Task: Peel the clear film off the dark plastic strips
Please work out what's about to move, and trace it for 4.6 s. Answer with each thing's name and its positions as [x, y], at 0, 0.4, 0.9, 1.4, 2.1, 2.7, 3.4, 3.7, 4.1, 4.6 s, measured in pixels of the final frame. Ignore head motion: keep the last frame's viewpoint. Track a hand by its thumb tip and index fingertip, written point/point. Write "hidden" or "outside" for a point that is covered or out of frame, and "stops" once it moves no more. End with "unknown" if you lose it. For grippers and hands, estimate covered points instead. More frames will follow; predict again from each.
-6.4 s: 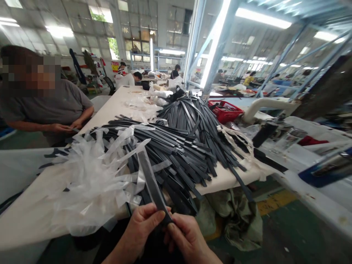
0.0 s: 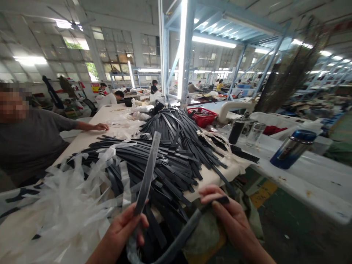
dark plastic strip in clear film: [144, 253] [158, 206] [139, 205] [138, 220] outside hidden hidden hidden hidden hidden
clear film sleeve: [126, 183] [126, 183] [126, 183] [126, 183] [126, 183] [126, 183] [126, 183] [126, 194] [115, 163] [105, 179]
right hand: [210, 202]/[200, 203] [173, 168]/[166, 171] [139, 212]/[127, 213] [137, 200]/[125, 208] [159, 188]/[152, 186] [29, 170]/[15, 138] [140, 212]/[133, 197] [153, 207]/[147, 194] [134, 201]/[138, 173] [107, 149]/[97, 152]

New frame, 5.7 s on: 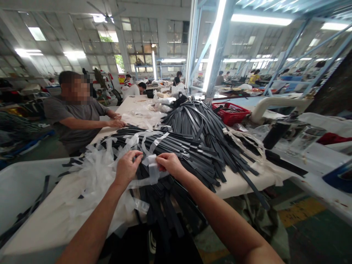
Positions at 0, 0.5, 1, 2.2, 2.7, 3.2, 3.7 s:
clear film sleeve: [152, 167] [151, 167] [151, 176] [160, 179] [199, 188] [187, 177] [169, 188]
dark plastic strip: hidden hidden hidden [199, 166] [232, 231] [213, 238] [187, 236]
left hand: [142, 155]/[143, 157] [153, 176]/[150, 185] [155, 178]/[155, 178] [167, 183]/[165, 184] [205, 192]/[206, 196] [192, 181]/[192, 182] [176, 194]/[175, 194]
right hand: [157, 160]/[155, 163] [155, 154]/[152, 159] [149, 166]/[150, 172] [206, 171]/[207, 174] outside unknown

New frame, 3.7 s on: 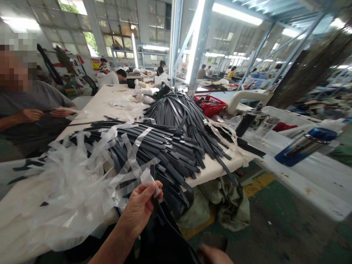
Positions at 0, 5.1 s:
clear film sleeve: [149, 180] [163, 196]
dark plastic strip: [168, 224] [179, 213]
left hand: [157, 185]/[156, 186] [207, 247]/[208, 250]

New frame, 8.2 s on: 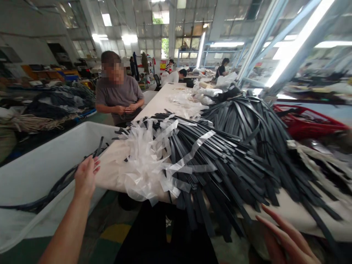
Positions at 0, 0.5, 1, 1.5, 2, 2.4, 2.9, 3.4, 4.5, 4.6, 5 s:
clear film sleeve: [193, 152] [193, 152] [197, 156] [210, 169] [201, 193] [204, 177] [206, 185] [199, 171] [202, 177] [204, 181] [217, 195]
dark plastic strip: hidden hidden hidden hidden hidden hidden hidden [224, 166] [242, 247] [242, 249] [261, 262]
left hand: [93, 158]/[95, 159] [179, 175]/[172, 172] [180, 178]/[176, 175] [210, 192]/[214, 188] [205, 203]/[204, 201] [201, 209]/[202, 206] [210, 219]/[205, 227] [203, 186]/[197, 183] [213, 190]/[206, 189] [214, 193]/[207, 191] [222, 206]/[215, 204]

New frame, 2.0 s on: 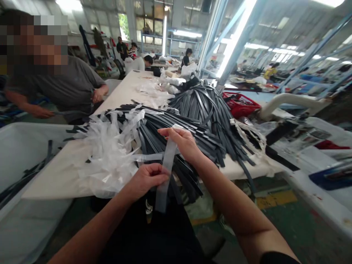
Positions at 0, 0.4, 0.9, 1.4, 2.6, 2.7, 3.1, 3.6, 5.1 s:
clear film sleeve: [167, 170] [167, 157] [167, 163] [158, 153] [159, 159] [161, 161] [171, 169] [161, 164] [171, 170]
dark plastic strip: hidden hidden hidden [186, 145] [203, 201] [203, 203] [211, 204] [204, 199] [188, 200]
left hand: [170, 177]/[170, 176] [168, 183]/[170, 181] [175, 188]/[173, 196] [168, 164]/[164, 164] [176, 166]/[172, 166] [178, 167]/[173, 168] [183, 176]/[180, 176] [167, 164]/[168, 166] [185, 188]/[186, 189]
right hand: [167, 127]/[160, 132] [170, 119]/[162, 125] [169, 126]/[163, 134] [187, 144]/[183, 147] outside outside/[219, 263] [195, 154]/[186, 158] [206, 197]/[196, 192] [190, 211]/[183, 223]

